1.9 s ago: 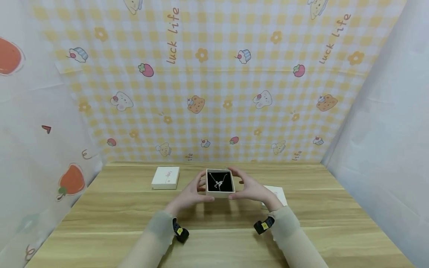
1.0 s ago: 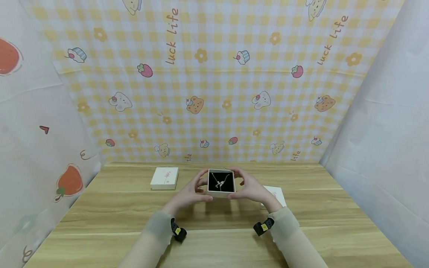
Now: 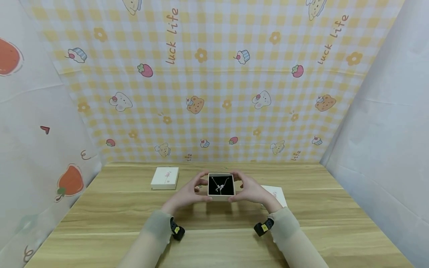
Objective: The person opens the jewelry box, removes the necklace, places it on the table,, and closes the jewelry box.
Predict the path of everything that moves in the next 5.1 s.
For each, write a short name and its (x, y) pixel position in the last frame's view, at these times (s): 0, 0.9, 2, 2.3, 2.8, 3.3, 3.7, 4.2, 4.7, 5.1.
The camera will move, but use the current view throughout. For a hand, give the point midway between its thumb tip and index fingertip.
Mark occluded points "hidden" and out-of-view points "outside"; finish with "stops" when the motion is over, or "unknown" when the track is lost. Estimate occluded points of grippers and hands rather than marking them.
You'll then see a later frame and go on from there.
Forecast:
white jewelry box base: (221, 188) (220, 196) (219, 203) stops
black foam insert: (221, 185) (220, 194) (219, 200) stops
silver pendant necklace: (220, 187) (219, 196) (218, 202) stops
left hand: (208, 185) (208, 195) (207, 203) (207, 204) (206, 204) (208, 196) (209, 197) (210, 201) stops
right hand: (225, 186) (225, 196) (224, 202) stops

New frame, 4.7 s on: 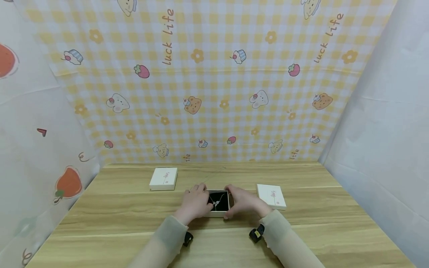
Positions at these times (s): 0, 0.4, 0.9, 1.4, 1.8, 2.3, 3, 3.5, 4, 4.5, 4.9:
black foam insert: (218, 202) (218, 202) (217, 201) (217, 201) (217, 201) (217, 200) (218, 201) (217, 201) (217, 200) (217, 196) (216, 190)
silver pendant necklace: (217, 203) (217, 203) (217, 203) (217, 202) (217, 203) (218, 203) (218, 205) (217, 205) (217, 204) (218, 199) (217, 192)
left hand: (208, 202) (207, 204) (207, 203) (207, 200) (208, 196) (207, 193) (206, 202) (207, 203) (207, 201) (207, 196) (207, 189)

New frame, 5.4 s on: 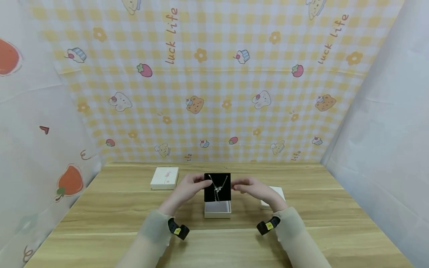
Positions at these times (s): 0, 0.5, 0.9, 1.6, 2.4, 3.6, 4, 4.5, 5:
black foam insert: (217, 188) (218, 187) (220, 190) (220, 193) (220, 194) (222, 202) stops
silver pendant necklace: (219, 189) (219, 189) (221, 192) (221, 195) (221, 196) (222, 204) stops
left hand: (207, 185) (207, 185) (209, 188) (208, 191) (209, 192) (209, 198) stops
right hand: (229, 187) (221, 185) (220, 178) (218, 177) (216, 176) (217, 174) stops

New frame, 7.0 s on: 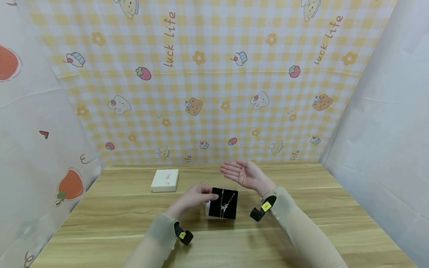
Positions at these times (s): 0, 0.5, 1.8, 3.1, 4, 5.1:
silver pendant necklace: (225, 207) (225, 207) (227, 205) (233, 199) (240, 172) (244, 178)
right hand: (229, 162) (229, 161) (230, 157) (234, 151) (239, 142) (244, 142)

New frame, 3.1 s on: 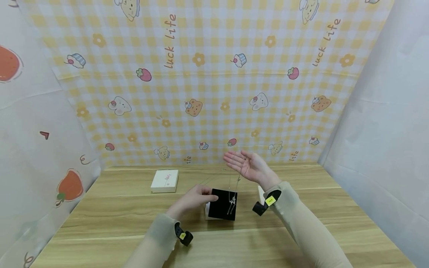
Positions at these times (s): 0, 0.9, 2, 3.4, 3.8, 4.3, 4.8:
silver pendant necklace: (233, 199) (240, 173) (244, 178) (236, 183) (238, 186) stops
right hand: (234, 152) (239, 143) (244, 143) (237, 151) (241, 152) (246, 154) (251, 156)

